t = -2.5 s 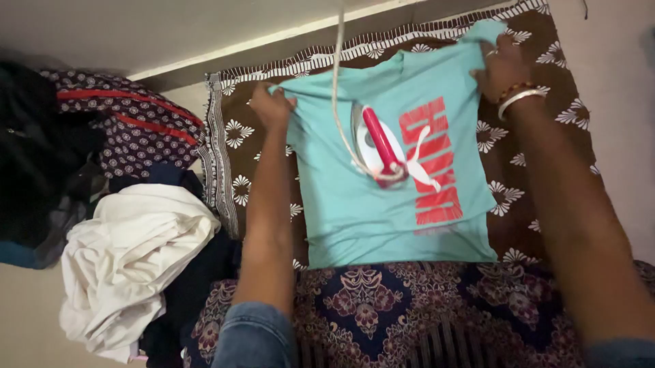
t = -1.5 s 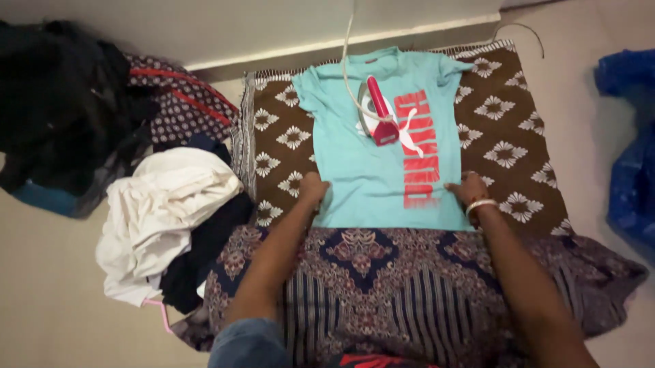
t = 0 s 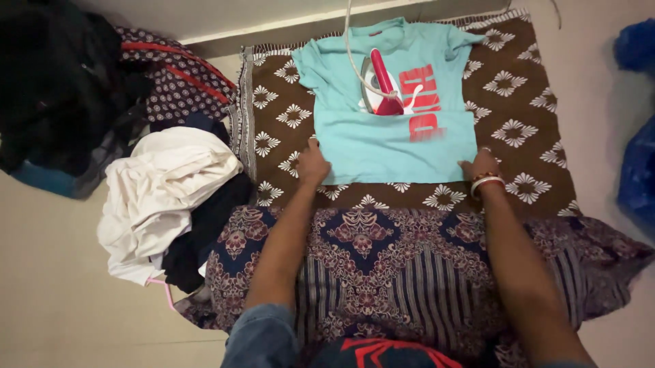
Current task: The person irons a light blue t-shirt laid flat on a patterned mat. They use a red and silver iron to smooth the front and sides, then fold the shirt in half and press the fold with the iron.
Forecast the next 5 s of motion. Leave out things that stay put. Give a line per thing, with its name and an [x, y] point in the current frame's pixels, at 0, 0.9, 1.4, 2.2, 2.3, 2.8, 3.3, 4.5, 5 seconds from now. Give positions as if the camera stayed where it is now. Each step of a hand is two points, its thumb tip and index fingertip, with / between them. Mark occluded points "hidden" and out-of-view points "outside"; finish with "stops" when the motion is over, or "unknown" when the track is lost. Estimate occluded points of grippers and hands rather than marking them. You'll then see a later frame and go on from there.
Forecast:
red and silver iron: [381, 84] [381, 84] [381, 84] [375, 74] [384, 60] [410, 157] [420, 157] [422, 165] [393, 163]
left hand: [327, 164]/[315, 145] [316, 166]/[309, 157] [350, 198]/[349, 177] [347, 188]/[347, 174] [347, 187]/[348, 174] [348, 198]/[349, 174] [350, 197]/[350, 173] [351, 193]/[346, 176] [321, 172]/[314, 164]
right hand: [459, 162]/[480, 152] [476, 167]/[486, 155] [434, 148]/[438, 132] [387, 78]/[397, 71] [397, 68]/[405, 63] [435, 161]/[435, 149] [462, 171]/[479, 163] [423, 164]/[427, 151] [391, 160]/[393, 144]

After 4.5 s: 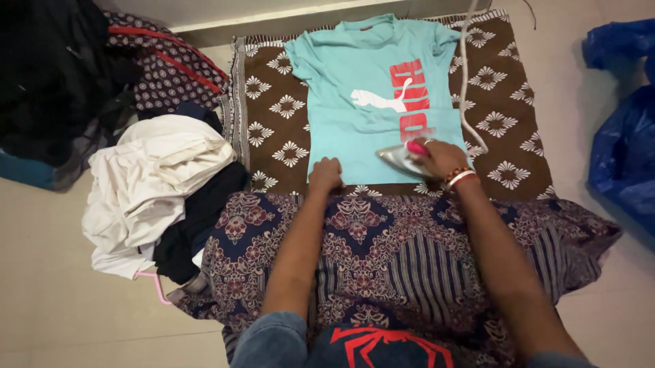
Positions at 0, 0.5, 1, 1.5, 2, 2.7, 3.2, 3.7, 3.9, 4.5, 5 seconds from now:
red and silver iron: [411, 157] [384, 155] [369, 154] [356, 153] [344, 160] [341, 157] [326, 165] [336, 157] [331, 171] [347, 163] [337, 170]
left hand: [341, 186]/[336, 169] [311, 165]/[304, 157] [307, 161]/[306, 156] [291, 181]/[298, 171] [295, 181]/[297, 175] [293, 178]/[299, 170] [286, 169]/[290, 160] [286, 162]/[288, 153] [284, 163]/[287, 153] [286, 162]/[288, 153] [287, 166]/[299, 154]
right hand: [413, 156]/[417, 144] [382, 152]/[384, 137] [369, 156]/[367, 141] [353, 148]/[354, 136] [344, 158]/[340, 148] [336, 156]/[343, 146] [327, 166]/[324, 154] [333, 154]/[333, 144] [332, 167]/[330, 158] [345, 157]/[351, 148] [337, 168]/[343, 160]

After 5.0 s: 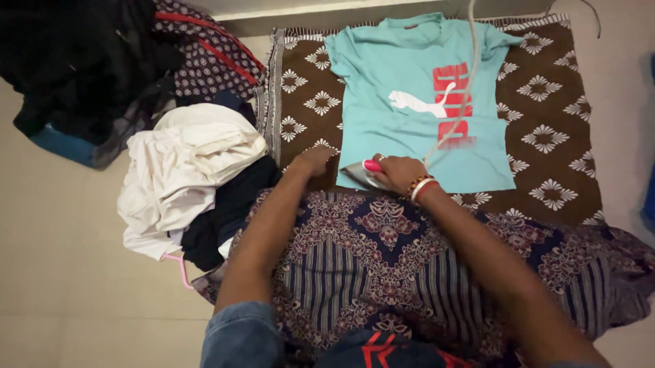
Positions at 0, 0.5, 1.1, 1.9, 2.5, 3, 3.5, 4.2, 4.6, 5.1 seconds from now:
light blue t-shirt: [422, 104] [428, 109] [428, 107] [431, 108] [435, 111] [439, 111] [442, 111] [442, 110] [438, 110] [436, 109]
red and silver iron: [372, 174] [410, 165] [473, 174] [455, 175] [457, 178] [512, 174] [434, 176] [524, 170] [470, 167] [488, 154]
left hand: [320, 164]/[333, 153] [327, 174]/[341, 164] [329, 174]/[342, 172] [353, 194]/[367, 177] [349, 181]/[354, 181] [347, 181]/[357, 179] [351, 191]/[350, 180] [341, 184]/[352, 181] [339, 182]/[350, 182] [335, 188]/[350, 182]
right hand: [374, 172]/[379, 164] [405, 162]/[415, 154] [471, 170]/[483, 163] [455, 173]/[462, 164] [452, 179]/[459, 167] [506, 172]/[516, 163] [429, 174]/[437, 165] [521, 162]/[536, 159] [463, 167]/[469, 154] [480, 156]/[485, 139]

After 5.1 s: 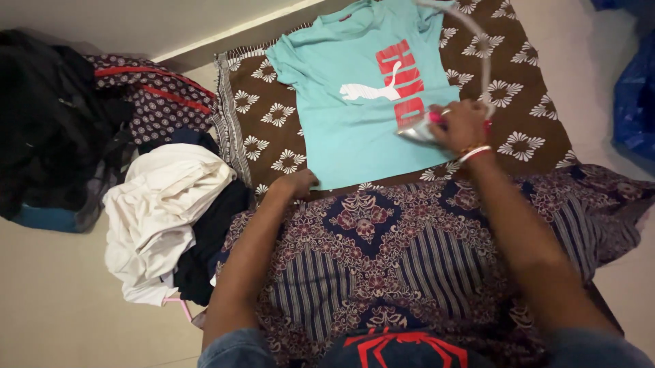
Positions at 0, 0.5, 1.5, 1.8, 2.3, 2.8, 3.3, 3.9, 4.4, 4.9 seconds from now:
red and silver iron: [438, 125] [431, 129] [445, 128] [372, 154] [462, 133] [367, 164] [409, 150] [354, 166] [333, 165] [330, 155]
left hand: [306, 193]/[320, 183] [307, 191]/[320, 183] [308, 190]/[318, 185] [306, 188]/[315, 182] [308, 185]/[316, 178] [304, 189]/[309, 182] [299, 184]/[307, 178] [295, 171]/[299, 169] [289, 162]/[287, 154] [290, 161]/[293, 154]
right hand: [431, 128]/[432, 111] [425, 131]/[426, 113] [438, 128]/[445, 117] [362, 156]/[364, 146] [454, 129]/[463, 121] [357, 166]/[361, 157] [400, 148]/[411, 141] [343, 167]/[347, 158] [320, 169]/[322, 157] [317, 154]/[322, 140]

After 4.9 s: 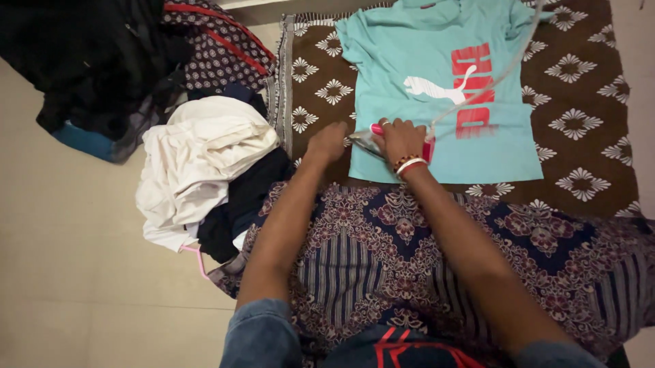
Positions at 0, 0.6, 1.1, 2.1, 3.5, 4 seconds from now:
red and silver iron: [386, 141] [376, 151] [444, 150] [402, 145] [455, 151] [438, 157]
left hand: [340, 139]/[343, 132] [337, 138]/[340, 127] [347, 150]/[353, 140] [342, 152]/[343, 151] [343, 155]/[354, 151] [343, 153]/[352, 150]
right hand: [373, 137]/[381, 125] [366, 154]/[373, 145] [434, 145]/[446, 139] [394, 139]/[401, 130] [448, 148]/[456, 133] [429, 157]/[436, 143]

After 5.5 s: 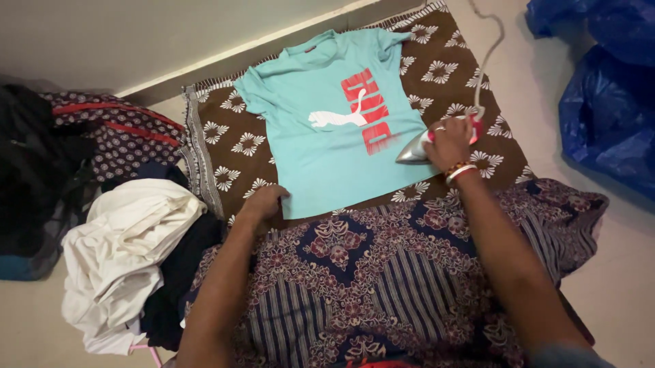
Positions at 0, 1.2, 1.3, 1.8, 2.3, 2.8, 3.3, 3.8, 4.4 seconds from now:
red and silver iron: [434, 142] [392, 156] [411, 147] [414, 160] [413, 160] [332, 171] [297, 178] [297, 183] [308, 174]
left hand: [276, 201]/[286, 193] [272, 202]/[285, 196] [273, 202]/[285, 195] [277, 200]/[285, 194] [274, 202]/[284, 196] [277, 213]/[283, 211] [282, 222]/[278, 219] [279, 228]/[278, 223] [267, 221]/[269, 214]
right hand: [425, 144]/[431, 130] [382, 162]/[386, 152] [401, 148]/[406, 136] [407, 166]/[411, 154] [406, 165]/[409, 151] [320, 172]/[325, 160] [289, 176]/[292, 165] [291, 182]/[292, 172] [299, 171]/[304, 161]

